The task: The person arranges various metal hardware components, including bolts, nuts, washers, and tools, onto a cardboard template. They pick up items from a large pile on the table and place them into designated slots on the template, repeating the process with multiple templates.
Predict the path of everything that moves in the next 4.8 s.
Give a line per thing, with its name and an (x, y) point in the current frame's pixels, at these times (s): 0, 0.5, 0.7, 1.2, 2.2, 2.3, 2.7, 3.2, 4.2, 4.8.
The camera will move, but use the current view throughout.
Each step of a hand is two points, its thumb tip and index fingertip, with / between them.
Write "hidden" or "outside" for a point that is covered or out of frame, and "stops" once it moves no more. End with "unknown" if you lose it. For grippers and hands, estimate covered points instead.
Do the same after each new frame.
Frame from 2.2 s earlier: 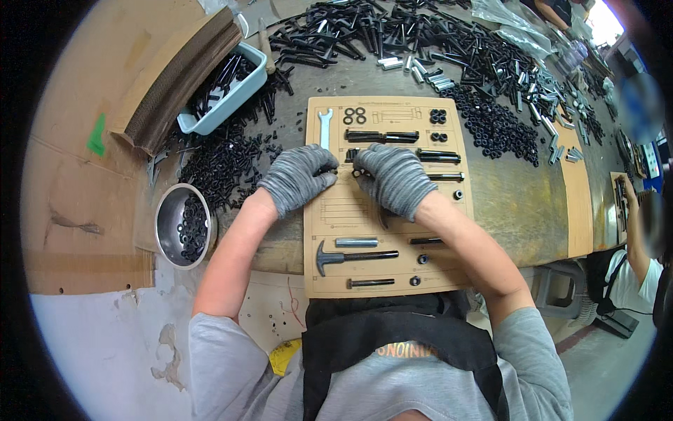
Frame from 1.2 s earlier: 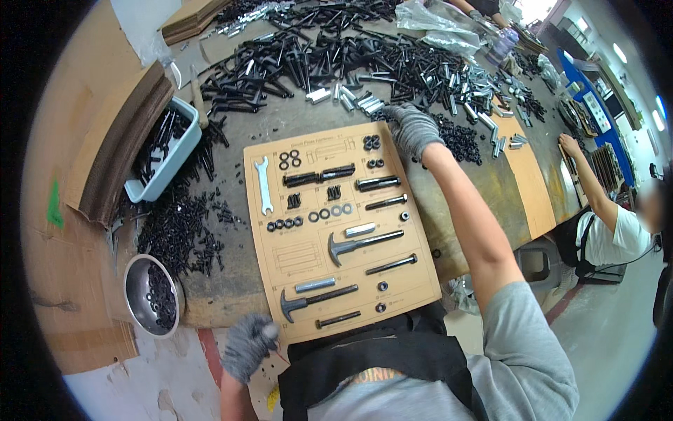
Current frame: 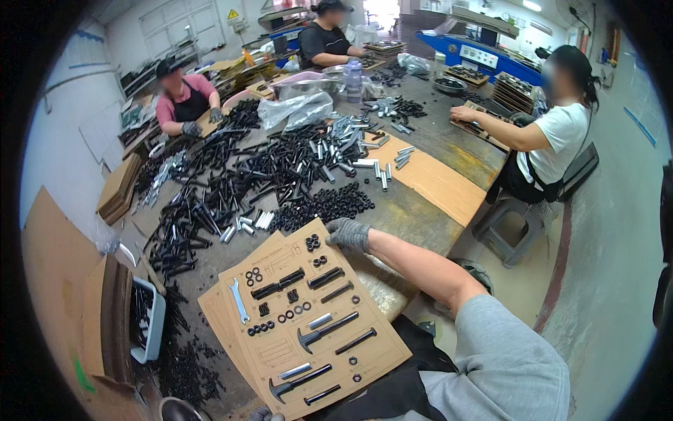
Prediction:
cardboard template filled with hardware: (313, 319) (392, 257) (425, 244) (447, 221) (450, 201) stops
mostly empty printed cardboard template: (226, 305) (226, 305) (226, 305) (226, 305) (287, 320) (288, 316) (286, 321) (292, 325) stops
left hand: (280, 412)/(273, 404) (317, 329)/(318, 323) (353, 287)/(356, 283) (381, 232)/(383, 228) (322, 278)/(311, 264) (324, 277)/(316, 263) (318, 275)/(312, 264) (335, 330)/(328, 324) (245, 311)/(240, 305) (252, 307)/(242, 305)
right hand: (324, 242)/(320, 237) (443, 196)/(438, 193) (478, 200)/(475, 196) (500, 198)/(498, 194) (325, 171)/(328, 162) (322, 174)/(328, 166) (322, 172)/(326, 164) (260, 305)/(245, 291) (260, 284)/(250, 272) (328, 171)/(331, 168)

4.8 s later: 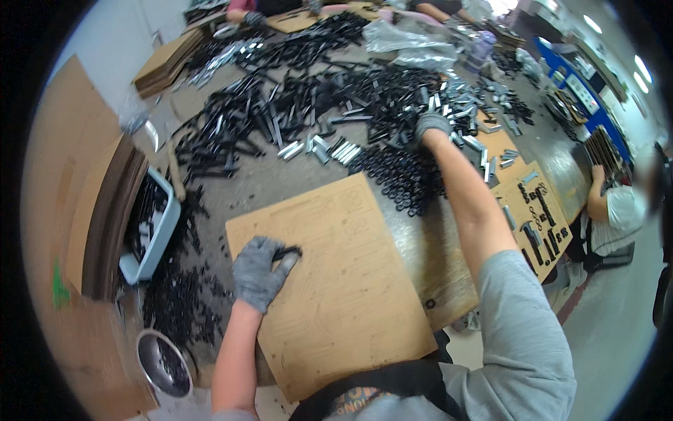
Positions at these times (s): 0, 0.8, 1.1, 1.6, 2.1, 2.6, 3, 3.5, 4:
bunch of long black bolts: hidden (323, 246) (325, 245) (325, 247) (307, 245) (315, 240) stops
bunch of short black screws: hidden hidden hidden hidden hidden hidden (177, 294) (238, 293) (325, 284)
left hand: (292, 257)/(280, 250) (295, 251)/(282, 244) (292, 252)/(279, 244) (294, 253)/(281, 244) (294, 257)/(283, 247) (180, 290)/(160, 286) (182, 294)/(178, 288) (323, 284)/(320, 273) (299, 289)/(294, 272)
right hand: (421, 128)/(425, 125) (337, 235)/(336, 223) (346, 229)/(346, 222) (337, 253)/(335, 233) (316, 244)/(313, 235) (351, 231)/(345, 216) (352, 238)/(346, 232) (348, 274)/(345, 264) (343, 277)/(343, 267)

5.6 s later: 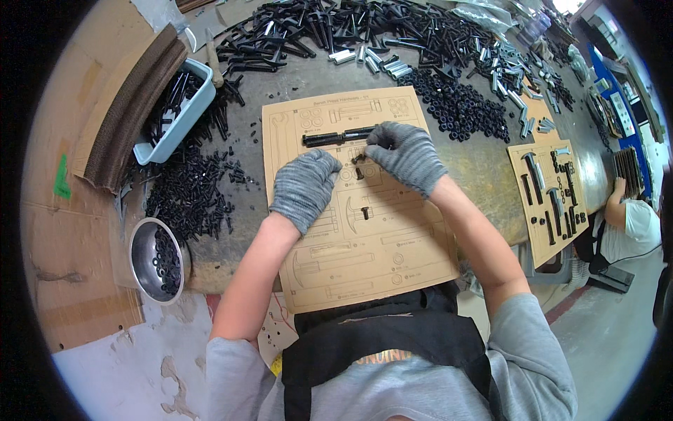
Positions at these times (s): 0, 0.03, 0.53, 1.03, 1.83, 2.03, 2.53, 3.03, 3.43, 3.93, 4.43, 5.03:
left hand: (335, 173)/(334, 168) (335, 170)/(334, 165) (352, 165)/(352, 144) (356, 162)/(354, 148) (348, 217)/(338, 212) (320, 180)/(310, 180) (316, 171)/(311, 165) (251, 180)/(243, 176) (238, 183)/(237, 179) (312, 170)/(307, 156) (317, 170)/(313, 155) (237, 169)/(230, 149)
right hand: (369, 151)/(373, 146) (364, 148)/(369, 142) (369, 155)/(370, 150) (367, 154)/(365, 145) (366, 181)/(366, 179) (375, 187)/(376, 185) (319, 149)/(325, 147) (251, 163)/(244, 159) (248, 144)/(249, 139) (322, 147)/(320, 142) (331, 158)/(327, 150) (338, 157)/(332, 149)

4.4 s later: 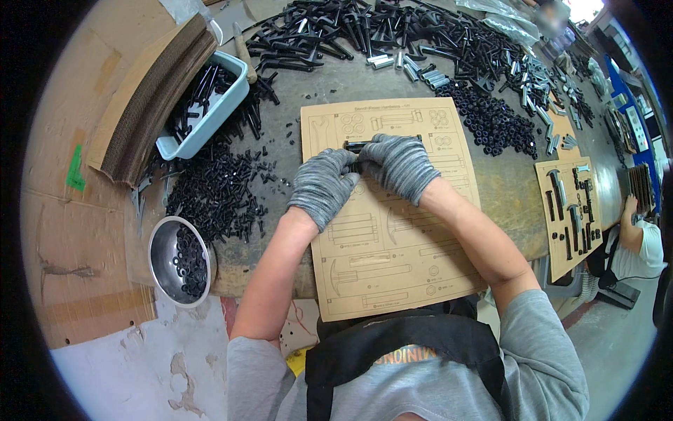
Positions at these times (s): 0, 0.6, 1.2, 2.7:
flat silver wrench: hidden hidden (140, 196) (317, 191)
left hand: (354, 177)/(350, 161) (274, 172)/(266, 150) (149, 205)/(142, 209) (313, 198)/(329, 187)
right hand: (368, 165)/(364, 157) (378, 166)/(373, 157) (340, 234)/(340, 229) (373, 191)/(369, 183)

